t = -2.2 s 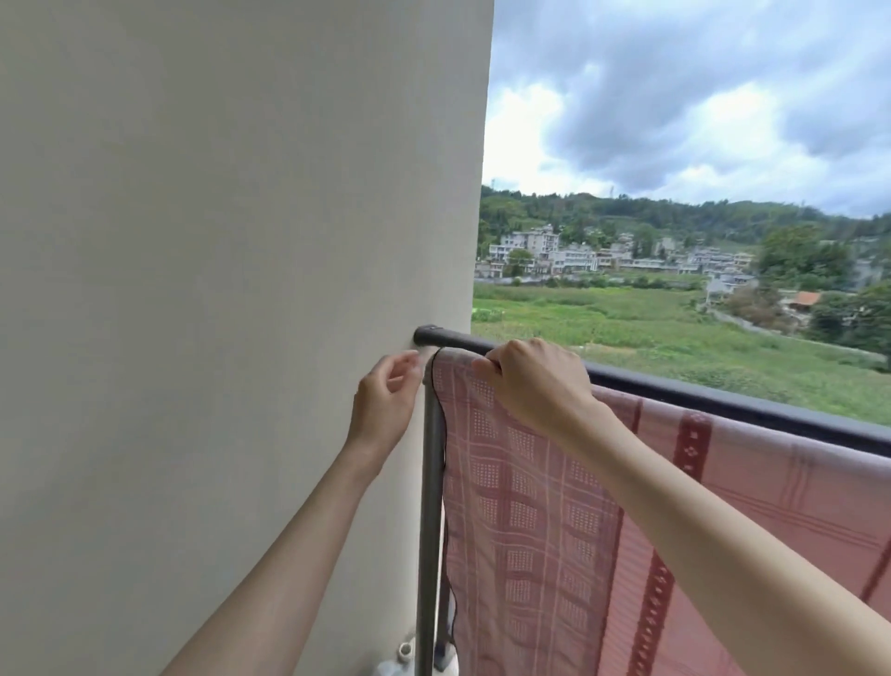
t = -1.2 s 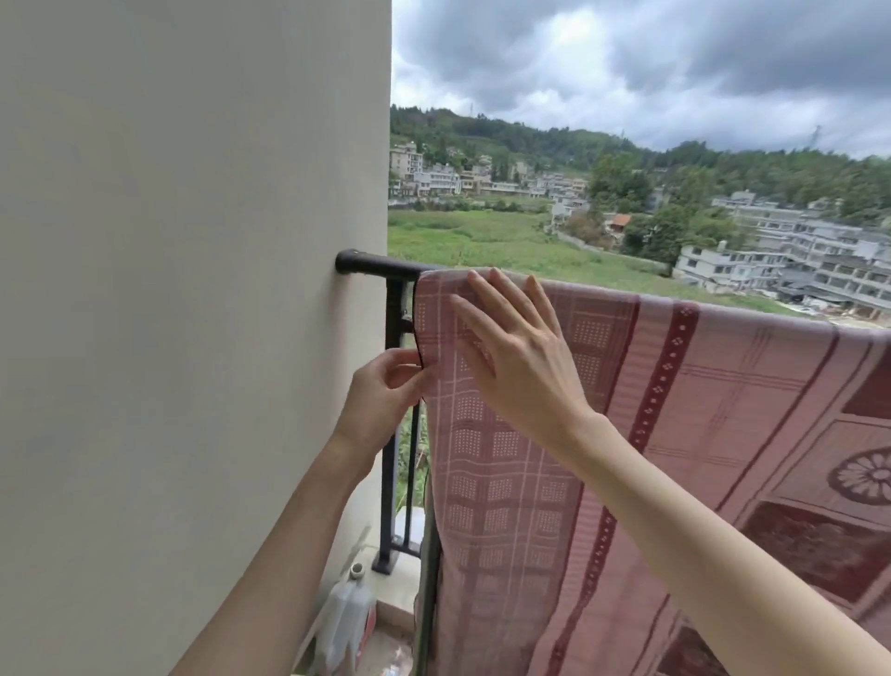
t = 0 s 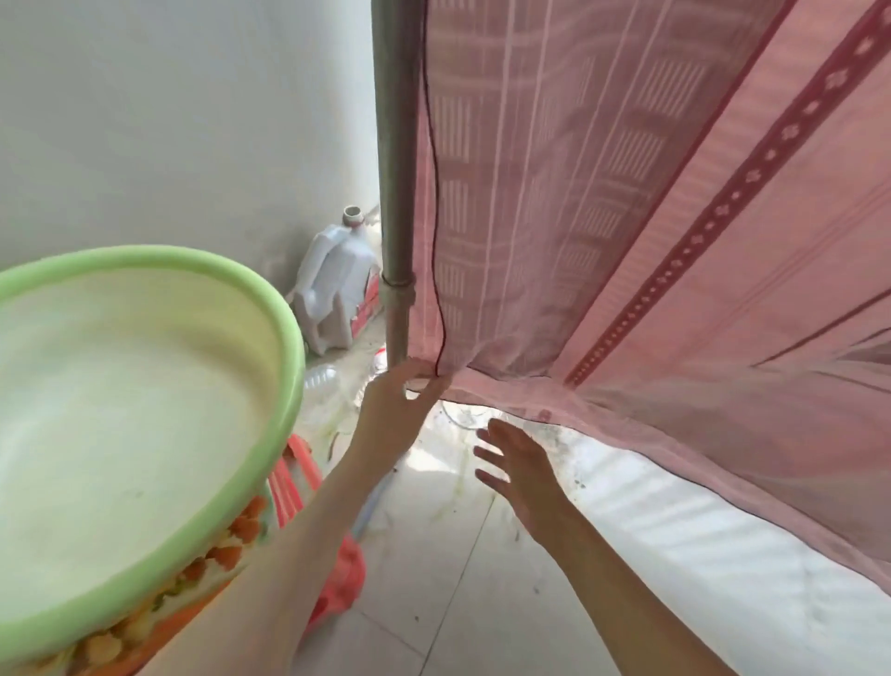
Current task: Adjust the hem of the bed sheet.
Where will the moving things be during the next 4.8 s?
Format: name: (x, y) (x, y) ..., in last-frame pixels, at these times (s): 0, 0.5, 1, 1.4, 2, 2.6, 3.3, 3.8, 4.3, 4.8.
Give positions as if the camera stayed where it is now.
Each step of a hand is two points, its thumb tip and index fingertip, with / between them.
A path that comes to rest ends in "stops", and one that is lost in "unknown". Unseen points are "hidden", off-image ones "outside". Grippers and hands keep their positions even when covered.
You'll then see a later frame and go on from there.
pink patterned bed sheet: (668, 223) (575, 295) (573, 314) (586, 324) (554, 316) (520, 331) (510, 331) (515, 342) (529, 353) (564, 390)
left hand: (445, 376)/(442, 377) (400, 389)/(410, 401) (427, 405)/(428, 403) (435, 402)/(430, 391) (399, 359)/(399, 343) (371, 378)/(375, 374) (345, 387)/(355, 382) (356, 406)/(371, 406) (361, 391)/(366, 404) (372, 374)/(374, 388)
right hand: (485, 430)/(477, 424) (463, 383)/(463, 385) (480, 385)/(479, 388) (493, 388)/(492, 389) (446, 379)/(442, 380) (399, 406)/(402, 406) (367, 404)/(370, 403) (367, 401)/(369, 401) (425, 447)/(422, 435) (626, 484)/(622, 483)

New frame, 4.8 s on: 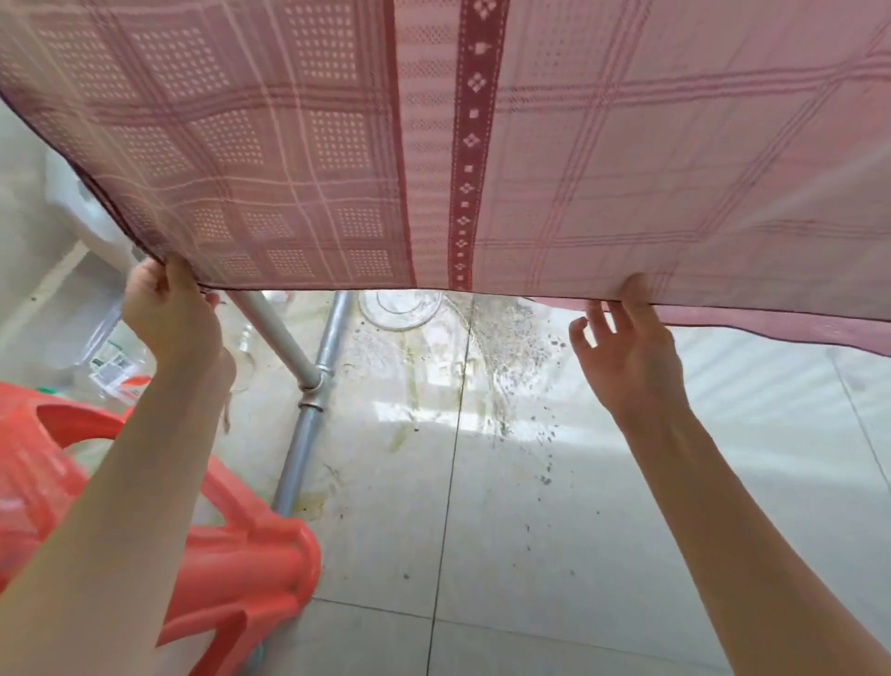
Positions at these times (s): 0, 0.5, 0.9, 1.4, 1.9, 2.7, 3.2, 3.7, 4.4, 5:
pink patterned bed sheet: (487, 153) (464, 129) (489, 73) (582, 56) (716, 73) outside outside outside outside outside
left hand: (180, 255)/(182, 271) (171, 244)/(173, 249) (186, 242)/(175, 266) (482, 240)/(476, 238) (450, 233)/(459, 231) (879, 315)/(882, 313) outside outside outside outside
right hand: (624, 276)/(618, 278) (571, 275)/(562, 274) (575, 255)/(565, 253) (712, 273)/(701, 268) (846, 284)/(837, 277) outside outside outside outside outside

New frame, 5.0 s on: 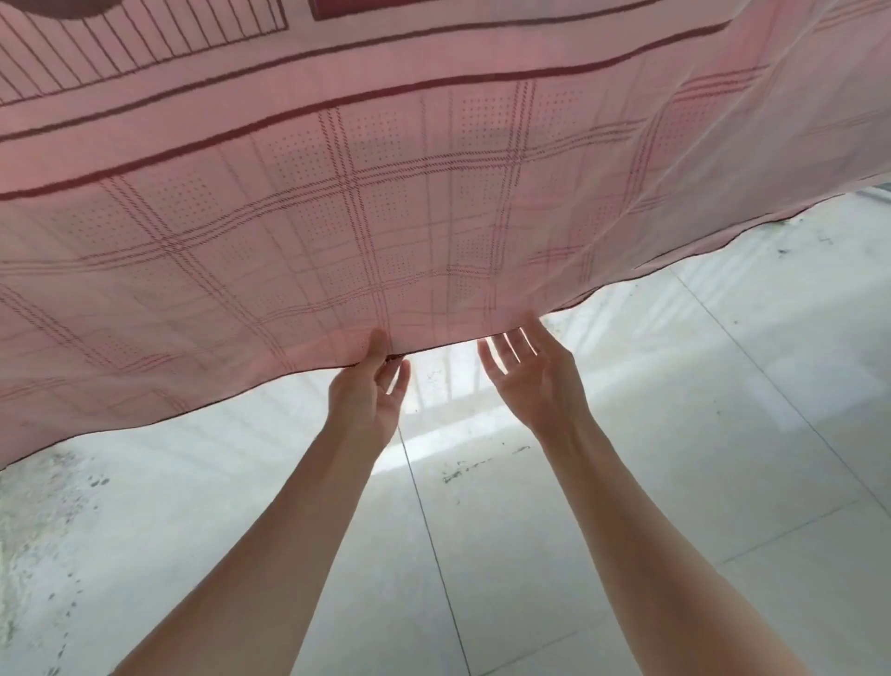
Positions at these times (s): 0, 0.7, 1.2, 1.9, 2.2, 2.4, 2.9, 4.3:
pink patterned bed sheet: (418, 174) (580, 50) (771, 64) (780, 84) (763, 84) (764, 79) (877, 49) outside
left hand: (388, 333)/(385, 335) (534, 281)/(539, 300) (692, 222)/(665, 231) (689, 229)/(692, 224) (681, 235)/(689, 229) (680, 233)/(687, 223) (809, 207)/(795, 199) (813, 183)/(800, 185)
right hand: (512, 314)/(506, 302) (782, 273)/(762, 285) outside/(881, 169) (844, 192)/(850, 184) (834, 198)/(842, 186) (835, 201)/(837, 191) outside/(882, 184) outside

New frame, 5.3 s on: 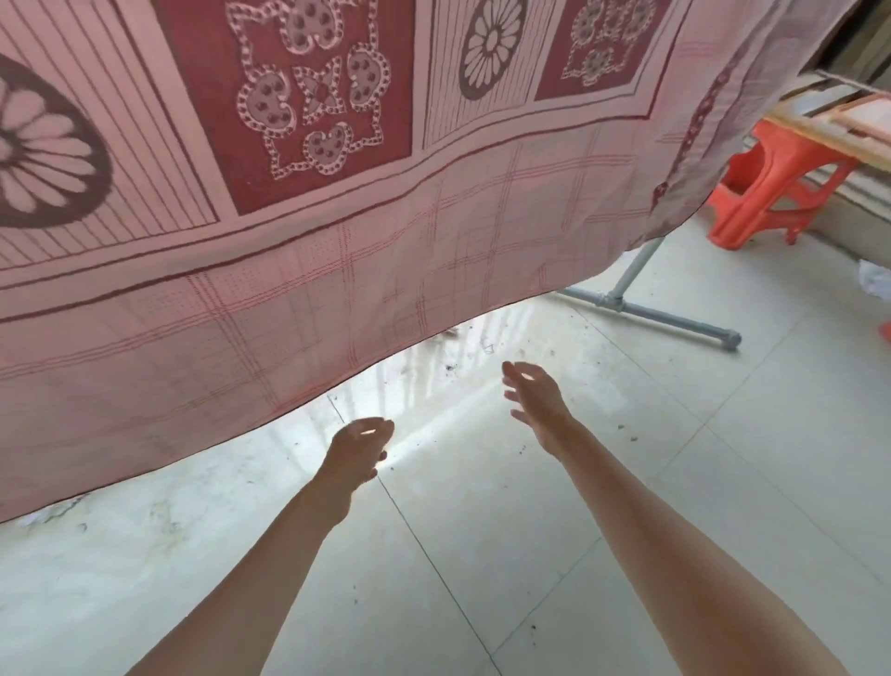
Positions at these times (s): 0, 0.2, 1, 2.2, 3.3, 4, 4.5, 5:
pink patterned bed sheet: (348, 188) (348, 188) (348, 188) outside outside outside hidden hidden
left hand: (390, 418)/(390, 421) (424, 391)/(422, 373) outside outside outside outside outside outside
right hand: (502, 363)/(507, 366) (543, 347)/(559, 329) outside outside outside outside outside outside

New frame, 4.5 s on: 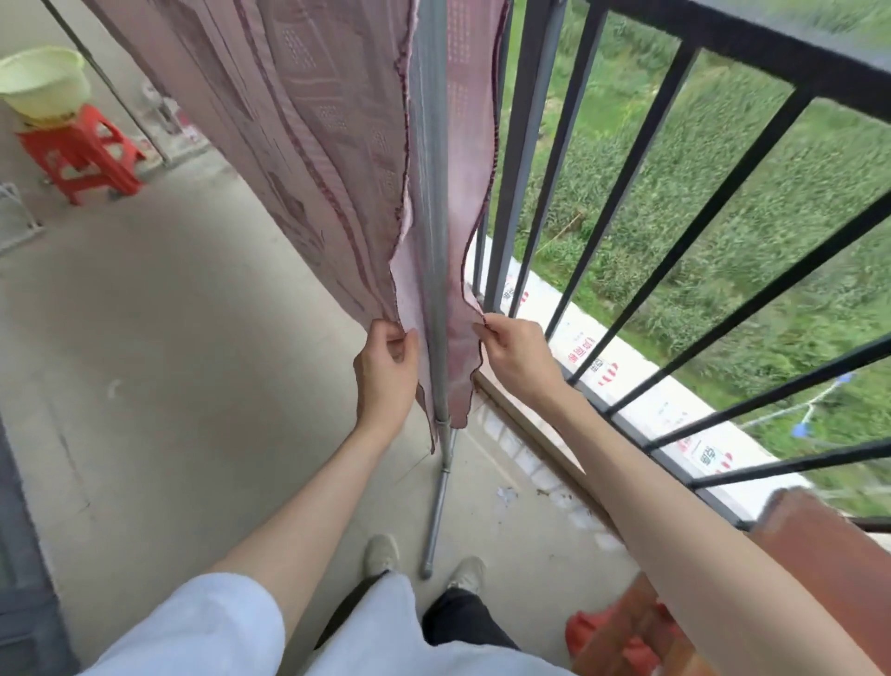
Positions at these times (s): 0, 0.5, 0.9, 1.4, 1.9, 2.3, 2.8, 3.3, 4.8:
pink patterned bed sheet: (355, 167) (307, 97) (296, 88) (296, 82) (339, 144) (339, 182) (330, 149) (341, 117) (367, 127)
left hand: (411, 330)/(405, 338) (417, 245)/(412, 246) (416, 210)/(413, 229) (410, 263)/(401, 268) (325, 319)/(330, 331) (185, 352)/(180, 348) (246, 351)/(254, 347) (411, 355)/(413, 363) (439, 358)/(444, 343)
right hand: (480, 326)/(491, 351) (453, 260)/(454, 286) (472, 259)/(492, 293) (454, 305)/(455, 319) (491, 314)/(485, 335) (552, 272)/(535, 281) (501, 296)/(493, 317) (467, 354)/(478, 375) (461, 377)/(448, 401)

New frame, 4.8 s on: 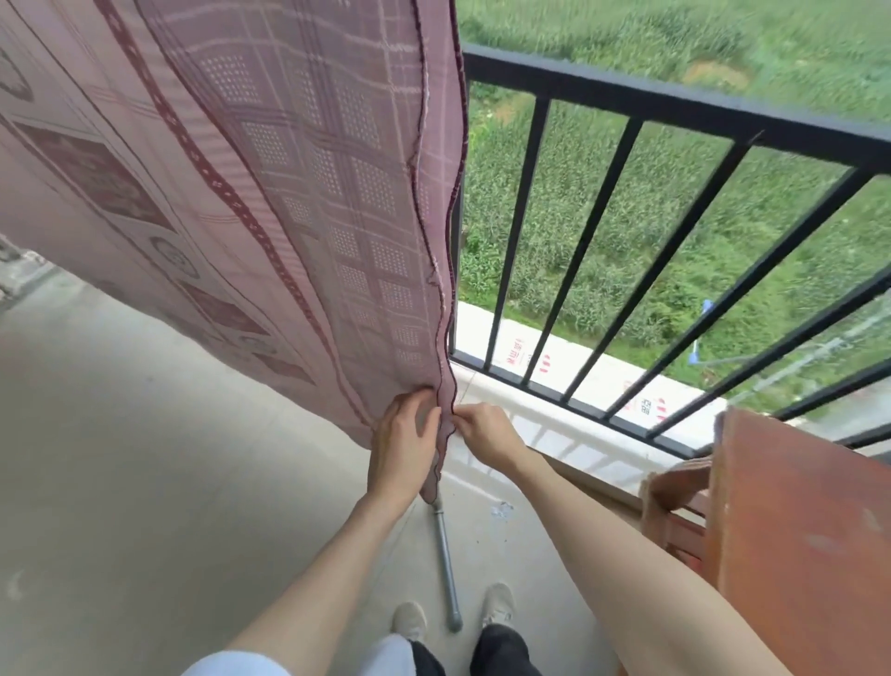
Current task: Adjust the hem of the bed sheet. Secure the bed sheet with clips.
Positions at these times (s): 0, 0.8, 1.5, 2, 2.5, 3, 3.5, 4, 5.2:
pink patterned bed sheet: (265, 209) (388, 422) (388, 422) (388, 422) (388, 422) (261, 183) (174, 138) (143, 144) (140, 166)
pale grey plastic clip: hidden outside outside outside (546, 512) (466, 372) (521, 198) (546, 213) (537, 60)
pale grey plastic clip: hidden outside outside outside (586, 564) (524, 435) (531, 270) (548, 281) hidden
left hand: (434, 408)/(432, 392) outside outside outside (554, 512)/(542, 509) (424, 365)/(423, 375) (429, 179)/(410, 164) (447, 76)/(398, 70) (428, 162)/(424, 146)
right hand: (454, 418)/(451, 444) outside outside outside (583, 525)/(568, 508) (490, 362)/(482, 381) (520, 170)/(502, 197) (524, 181)/(503, 211) (511, 118)/(512, 113)

